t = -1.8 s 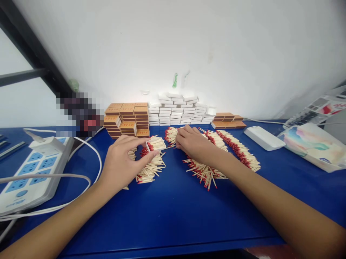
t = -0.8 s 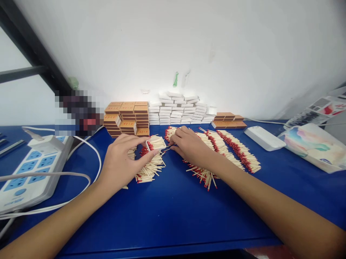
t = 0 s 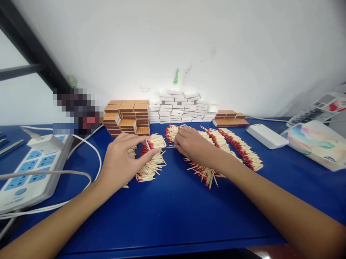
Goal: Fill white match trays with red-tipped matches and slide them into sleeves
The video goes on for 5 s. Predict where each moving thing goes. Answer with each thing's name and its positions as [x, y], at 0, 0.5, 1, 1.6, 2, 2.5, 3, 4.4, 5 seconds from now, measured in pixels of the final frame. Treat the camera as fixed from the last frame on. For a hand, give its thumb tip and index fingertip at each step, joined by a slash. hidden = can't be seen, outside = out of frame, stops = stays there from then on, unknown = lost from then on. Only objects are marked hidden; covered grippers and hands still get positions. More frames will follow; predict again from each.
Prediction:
white match tray: [156, 143] [157, 144] [157, 143] [159, 147] [160, 150] [163, 152] [166, 154] [168, 154] [167, 156]
pinch of red-tipped matches: [171, 147] [169, 149] [171, 141] [161, 146] [161, 149] [164, 152] [166, 153] hidden hidden
left hand: [157, 149]/[152, 139] [158, 149]/[153, 139] [157, 149]/[152, 139] [161, 154]/[157, 139] [163, 159]/[159, 144] [165, 161]/[160, 147] [165, 162]/[163, 149] stops
right hand: [176, 143]/[179, 146] [173, 147]/[175, 148] [175, 137]/[177, 142] [167, 146]/[169, 150] [168, 148]/[169, 150] [167, 148]/[170, 150] [166, 152]/[164, 154] [171, 147]/[173, 149] [151, 127]/[159, 132]

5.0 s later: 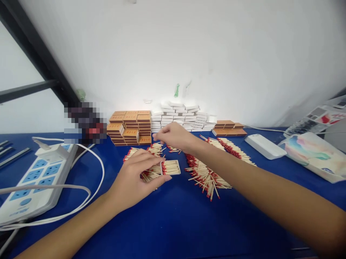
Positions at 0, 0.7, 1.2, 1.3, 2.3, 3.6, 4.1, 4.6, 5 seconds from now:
white match tray: [171, 168] [168, 164] [161, 151] [163, 152] [163, 156] [162, 159] [162, 160] [163, 169] [165, 173]
orange matchbox sleeve: [131, 133] [134, 133] [186, 146] [184, 147] [180, 151] [176, 156] [174, 157] [170, 166] [171, 169]
left hand: [170, 176]/[169, 161] [168, 173]/[165, 156] [161, 159]/[156, 148] [161, 159]/[156, 148] [164, 165]/[159, 150] [162, 159]/[162, 153] [164, 161]/[164, 151] [166, 168]/[167, 149] [171, 174]/[173, 154]
right hand: [155, 138]/[162, 143] [138, 133]/[145, 135] [192, 140]/[198, 154] [191, 144]/[196, 158] [187, 146]/[187, 159] [183, 150]/[184, 161] [182, 154]/[174, 150] [178, 158]/[164, 156] [176, 163]/[160, 163]

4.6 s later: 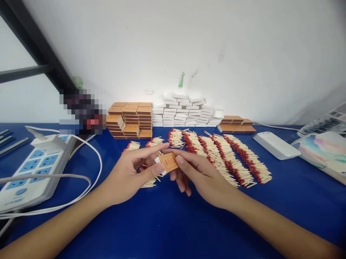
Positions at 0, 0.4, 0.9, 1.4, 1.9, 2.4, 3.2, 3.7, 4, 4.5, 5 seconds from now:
orange matchbox sleeve: [169, 162] [170, 165] [172, 163] [273, 108] [251, 116] stops
left hand: [164, 163]/[167, 143] [170, 171]/[173, 149] [167, 169]/[171, 153] [163, 162]/[169, 155] [163, 161]/[168, 156] [141, 138]/[142, 132] [122, 117]/[108, 104] [123, 120]/[111, 111] [123, 120]/[109, 113] [127, 125]/[118, 109] [136, 134]/[134, 122]
right hand: [178, 154]/[163, 151] [175, 159]/[159, 159] [164, 181]/[167, 155] [266, 109]/[275, 112] [250, 120]/[253, 120] [262, 119]/[259, 121] [261, 115]/[257, 116] [255, 116]/[252, 118] [233, 108]/[230, 109] [196, 93]/[195, 98] [181, 94]/[181, 97]

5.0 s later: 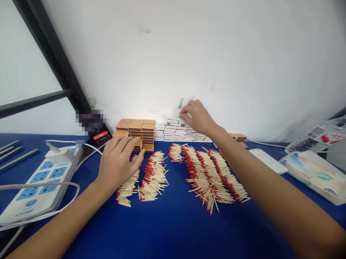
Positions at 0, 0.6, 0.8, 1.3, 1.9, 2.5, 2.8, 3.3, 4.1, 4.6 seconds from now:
white match tray: [184, 117] [164, 167] [156, 156] [155, 153] [157, 156] [159, 161] [164, 167] [166, 170] [156, 157] [156, 157]
red-tipped match: hidden hidden hidden [149, 200] [148, 200] [165, 181] [169, 167] [167, 173] hidden hidden
left hand: [142, 150]/[141, 139] [166, 174]/[166, 160] [157, 162]/[155, 153] [156, 160]/[152, 149] [156, 162]/[153, 150] [158, 167]/[156, 153] [164, 175]/[162, 160] [166, 178]/[164, 163] [156, 163]/[152, 153] [156, 163]/[152, 154]
right hand: [181, 114]/[181, 117] [174, 171]/[171, 175] [172, 169]/[168, 171] [152, 203]/[155, 204] [153, 200]/[156, 202] [168, 182]/[169, 185] [177, 166]/[177, 168] [174, 172]/[172, 173] [154, 201]/[157, 204] [153, 202]/[152, 205]

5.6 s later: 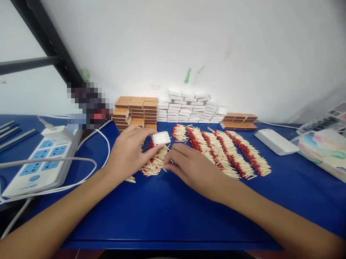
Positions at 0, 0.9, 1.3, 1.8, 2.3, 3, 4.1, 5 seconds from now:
white match tray: [161, 138] [162, 136] [160, 135] [160, 136] [160, 137] [170, 149] [160, 136] [160, 136]
pinch of red-tipped matches: hidden hidden hidden [161, 165] [170, 155] [170, 152] hidden hidden
left hand: [161, 145]/[157, 134] [162, 146]/[158, 133] [159, 143]/[155, 131] [160, 144]/[154, 131] [161, 145]/[155, 132] [170, 158]/[167, 141] [160, 143]/[155, 132] [160, 144]/[155, 132]
right hand: [165, 165]/[167, 166] [173, 153]/[173, 155] [165, 166]/[168, 165] [165, 164]/[167, 167] [177, 156]/[181, 160] [178, 150]/[179, 150] [170, 163]/[169, 165] [170, 164]/[170, 166]

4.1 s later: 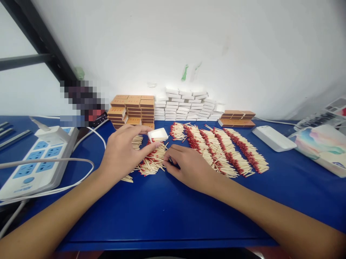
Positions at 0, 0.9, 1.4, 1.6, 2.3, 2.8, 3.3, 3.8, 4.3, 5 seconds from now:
white match tray: [157, 135] [157, 135] [160, 141] [165, 146] [164, 144] [158, 135] [157, 134] [156, 134] [155, 134] [164, 144]
pinch of red-tipped matches: [161, 161] [161, 163] [165, 144] [167, 148] hidden hidden hidden hidden hidden hidden
pinch of red-tipped matches: hidden hidden hidden hidden hidden hidden hidden [156, 161] [162, 158] [166, 146]
left hand: [158, 142]/[152, 132] [157, 143]/[151, 132] [160, 149]/[155, 135] [166, 155]/[162, 139] [165, 153]/[160, 137] [158, 142]/[152, 131] [157, 141]/[152, 131] [156, 140]/[150, 129] [155, 141]/[150, 130] [165, 153]/[161, 138]
right hand: [168, 162]/[167, 164] [168, 163]/[168, 165] [177, 147]/[179, 149] [177, 149]/[177, 150] [179, 145]/[176, 145] [173, 159]/[175, 162] [169, 158]/[168, 161] [160, 160]/[161, 163] [168, 159]/[168, 161] [176, 147]/[177, 147]

